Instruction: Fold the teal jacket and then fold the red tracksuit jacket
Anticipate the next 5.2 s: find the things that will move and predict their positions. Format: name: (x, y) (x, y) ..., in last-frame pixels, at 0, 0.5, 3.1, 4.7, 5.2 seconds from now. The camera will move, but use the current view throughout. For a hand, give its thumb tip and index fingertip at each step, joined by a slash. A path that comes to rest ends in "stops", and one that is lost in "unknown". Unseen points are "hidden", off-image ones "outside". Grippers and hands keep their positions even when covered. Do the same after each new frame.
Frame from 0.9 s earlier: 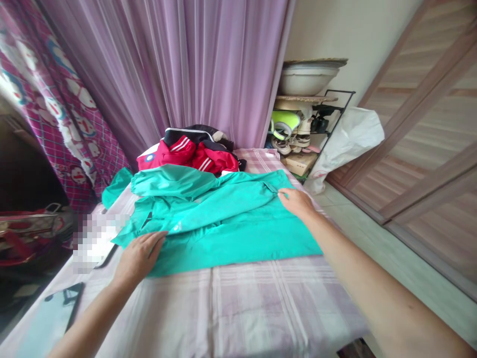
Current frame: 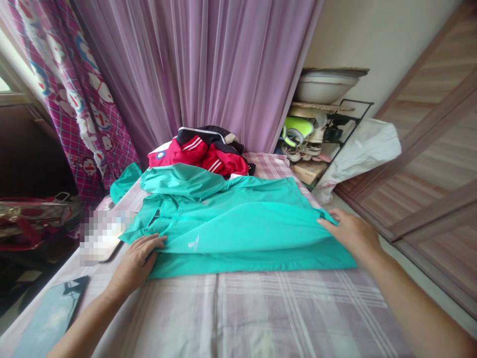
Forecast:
teal jacket: (233, 227) (234, 227) (234, 232) (236, 250) (237, 256)
left hand: (158, 250)/(163, 249) (206, 237)/(210, 228) (168, 144)/(161, 139) (173, 213)/(172, 214) (172, 212)/(170, 214)
right hand: (318, 220)/(324, 216) (261, 218)/(257, 209) (292, 198)/(281, 186) (313, 199)/(317, 196) (327, 217)/(320, 208)

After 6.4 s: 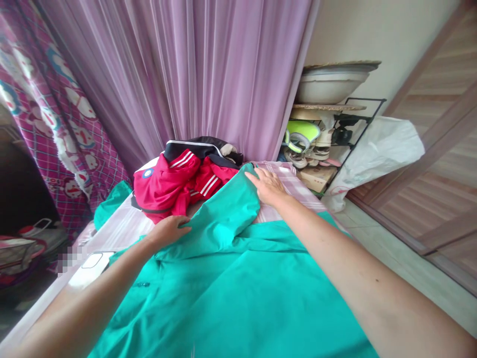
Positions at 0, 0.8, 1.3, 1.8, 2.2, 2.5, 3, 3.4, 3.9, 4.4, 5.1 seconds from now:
teal jacket: (235, 283) (238, 309) (246, 317) (239, 306) (234, 311) (234, 308) (235, 303) (236, 300) (244, 299) (248, 296) (232, 296)
left hand: (189, 230)/(190, 225) (170, 253)/(176, 249) (170, 257)/(174, 253) (196, 261)/(200, 249) (188, 268)/(207, 253) (174, 269)/(197, 256) (249, 270)/(240, 241) (245, 275)/(232, 242) (240, 274)/(229, 244) (192, 264)/(185, 242) (190, 263)/(184, 241)
right hand: (260, 186)/(246, 174) (318, 215)/(322, 213) (382, 209)/(374, 207) (315, 224)/(310, 219) (236, 314)/(238, 292) (244, 317)/(237, 316) (287, 245)/(281, 229) (303, 241)/(304, 229) (289, 246)/(289, 232) (298, 247)/(295, 236) (352, 257)/(353, 254)

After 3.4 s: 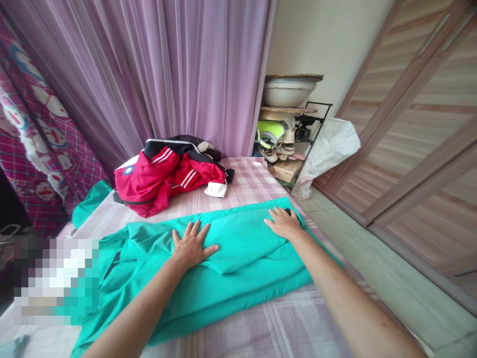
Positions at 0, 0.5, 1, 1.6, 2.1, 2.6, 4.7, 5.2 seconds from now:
teal jacket: (212, 266) (219, 266) (222, 263) (208, 264) (206, 263) (203, 260) hidden (198, 266)
left hand: (218, 245)/(209, 224) (214, 245)/(206, 226) (174, 243)/(168, 228) stops
right hand: (265, 217)/(268, 209) (255, 223)/(257, 212) (262, 223)/(261, 215) (297, 224)/(300, 223) (306, 230)/(309, 237) (303, 223)/(300, 219) unknown

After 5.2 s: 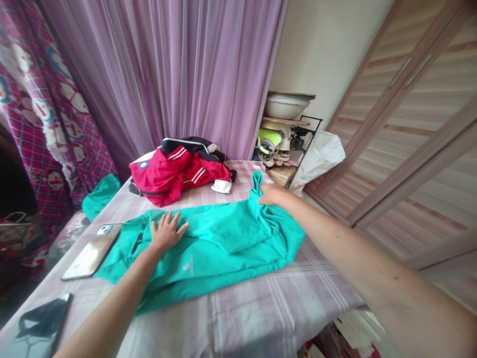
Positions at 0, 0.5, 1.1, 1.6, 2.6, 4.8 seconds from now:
teal jacket: (210, 247) (193, 250) (198, 249) (200, 251) (229, 240) (236, 243)
left hand: (189, 225)/(182, 212) (202, 226)/(202, 214) (236, 216)/(236, 207) (235, 214)/(235, 210) (214, 197)/(216, 197) (201, 241)/(194, 227)
right hand: (259, 203)/(261, 196) (215, 233)/(223, 230) (229, 243)/(224, 234) (263, 241)/(264, 236) (235, 251)/(233, 245) (271, 234)/(270, 221)

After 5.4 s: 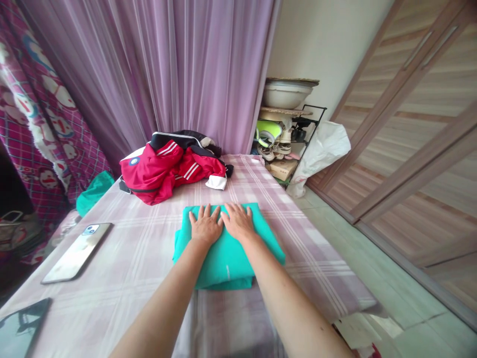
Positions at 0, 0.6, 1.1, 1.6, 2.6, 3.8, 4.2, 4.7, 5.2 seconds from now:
teal jacket: (227, 247) (223, 248) (222, 245) (224, 244) (258, 156) (249, 166) stops
red tracksuit jacket: (170, 169) (170, 169) (170, 169) (170, 169) (170, 169) (162, 166) (159, 170) stops
left hand: (226, 216)/(221, 207) (203, 214)/(199, 208) (197, 248)/(193, 232) (186, 247)/(179, 252) (237, 158)/(233, 157) (185, 165)/(189, 164) (191, 185)/(195, 174) (188, 244)/(185, 230) (185, 248)/(185, 233)
right hand: (223, 210)/(224, 202) (242, 218)/(246, 212) (252, 245)/(256, 232) (260, 244)/(265, 244) (281, 158)/(287, 155) (248, 174)/(244, 169) (251, 194)/(251, 186) (276, 224)/(276, 215) (279, 225)/(279, 216)

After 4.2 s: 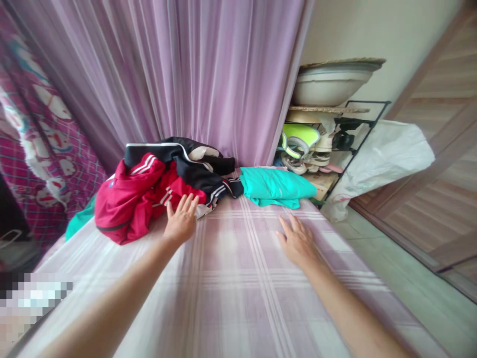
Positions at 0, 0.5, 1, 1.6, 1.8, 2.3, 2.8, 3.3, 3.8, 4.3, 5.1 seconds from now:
rose gold smartphone: (26, 313) (26, 313) (26, 313) (26, 313) (26, 313) (26, 313) (26, 313) (22, 332) outside outside (16, 331)
left hand: (192, 215)/(198, 198) (168, 349)/(170, 305) (164, 353)/(170, 311) outside/(172, 317) outside/(170, 337) outside/(158, 345) outside outside outside outside outside
right hand: (280, 231)/(279, 217) (330, 299)/(324, 273) (338, 306)/(332, 279) (337, 299)/(336, 275) (341, 302)/(339, 276) (345, 306)/(343, 284) stops

